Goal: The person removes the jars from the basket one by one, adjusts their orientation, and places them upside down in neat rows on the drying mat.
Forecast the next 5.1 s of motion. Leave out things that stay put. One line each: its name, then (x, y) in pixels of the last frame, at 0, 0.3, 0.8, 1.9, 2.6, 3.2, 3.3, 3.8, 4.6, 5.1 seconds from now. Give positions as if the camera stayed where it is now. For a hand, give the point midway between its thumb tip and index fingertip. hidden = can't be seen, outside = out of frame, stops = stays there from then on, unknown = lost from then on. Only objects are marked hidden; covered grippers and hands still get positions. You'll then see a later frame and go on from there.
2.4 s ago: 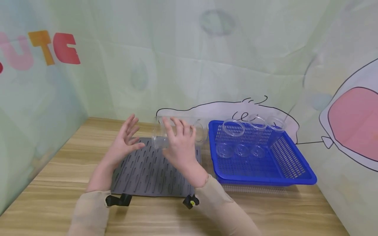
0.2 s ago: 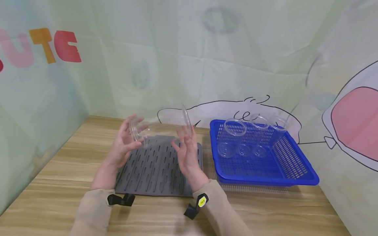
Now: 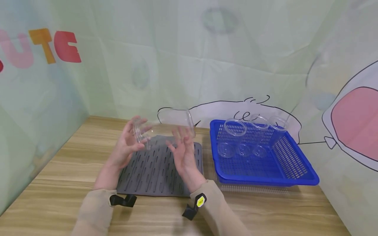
wide clear plastic jar: (164, 128) (167, 129) (166, 128) (155, 126) (142, 133) (138, 137) (138, 137) stops
left hand: (138, 129) (141, 129) (140, 130) (118, 138) (115, 146) (113, 149) stops
right hand: (180, 130) (178, 129) (176, 127) (158, 118) (142, 125) (137, 129) (137, 129) (135, 129) (150, 115) (212, 104)

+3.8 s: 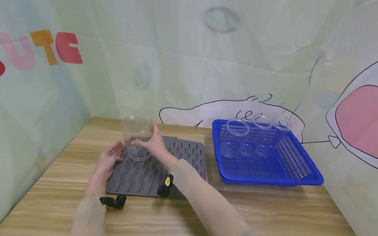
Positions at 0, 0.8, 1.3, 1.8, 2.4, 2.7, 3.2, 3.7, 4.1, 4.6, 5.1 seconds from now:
tall clear plastic jar: (272, 136) (272, 136) (272, 136) (272, 136) (272, 136) (272, 136) (272, 136) (273, 136) (277, 134) (287, 121) (281, 108)
right hand: (137, 130) (153, 116) (214, 104) (278, 110) (280, 123) (272, 127) (268, 128) (267, 128) (273, 122) (284, 109) (271, 96)

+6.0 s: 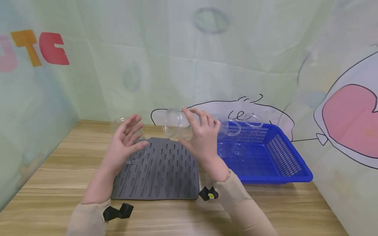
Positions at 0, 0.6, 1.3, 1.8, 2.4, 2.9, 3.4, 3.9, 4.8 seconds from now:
tall clear plastic jar: (194, 125) (184, 135) (184, 136) (180, 130) (179, 126) (181, 128) (180, 126) (178, 122) (170, 125)
left hand: (137, 127) (153, 134) (154, 136) (148, 133) (146, 131) (147, 133) (145, 131) (128, 123) (99, 138)
right hand: (176, 122) (162, 136) (161, 139) (175, 132) (206, 125) (196, 125) (197, 121) (194, 112) (172, 114)

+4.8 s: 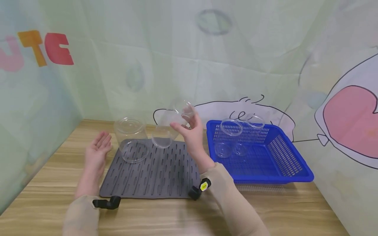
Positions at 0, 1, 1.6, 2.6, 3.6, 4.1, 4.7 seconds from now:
tall clear plastic jar: (172, 125) (163, 136) stops
left hand: (102, 137) (109, 151) unknown
right hand: (174, 114) (159, 126) (157, 126) (168, 117) (253, 105) (254, 115) (245, 127)

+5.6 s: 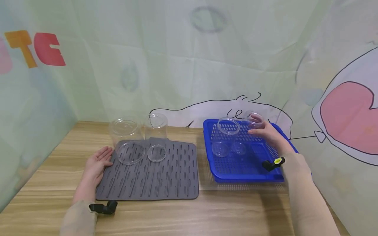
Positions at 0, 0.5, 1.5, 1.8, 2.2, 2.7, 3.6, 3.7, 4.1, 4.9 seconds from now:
tall clear plastic jar: (247, 134) (258, 123) (235, 111) (207, 117) (185, 134) (178, 138) (172, 132) (168, 130) (171, 129) (175, 128)
left hand: (105, 154) (101, 148) (96, 121) (113, 123) (131, 127) (146, 137) (140, 135) stops
right hand: (241, 123) (252, 112) (224, 102) (195, 115) (165, 131) (153, 137) (167, 133) (180, 128) (202, 123) (192, 124)

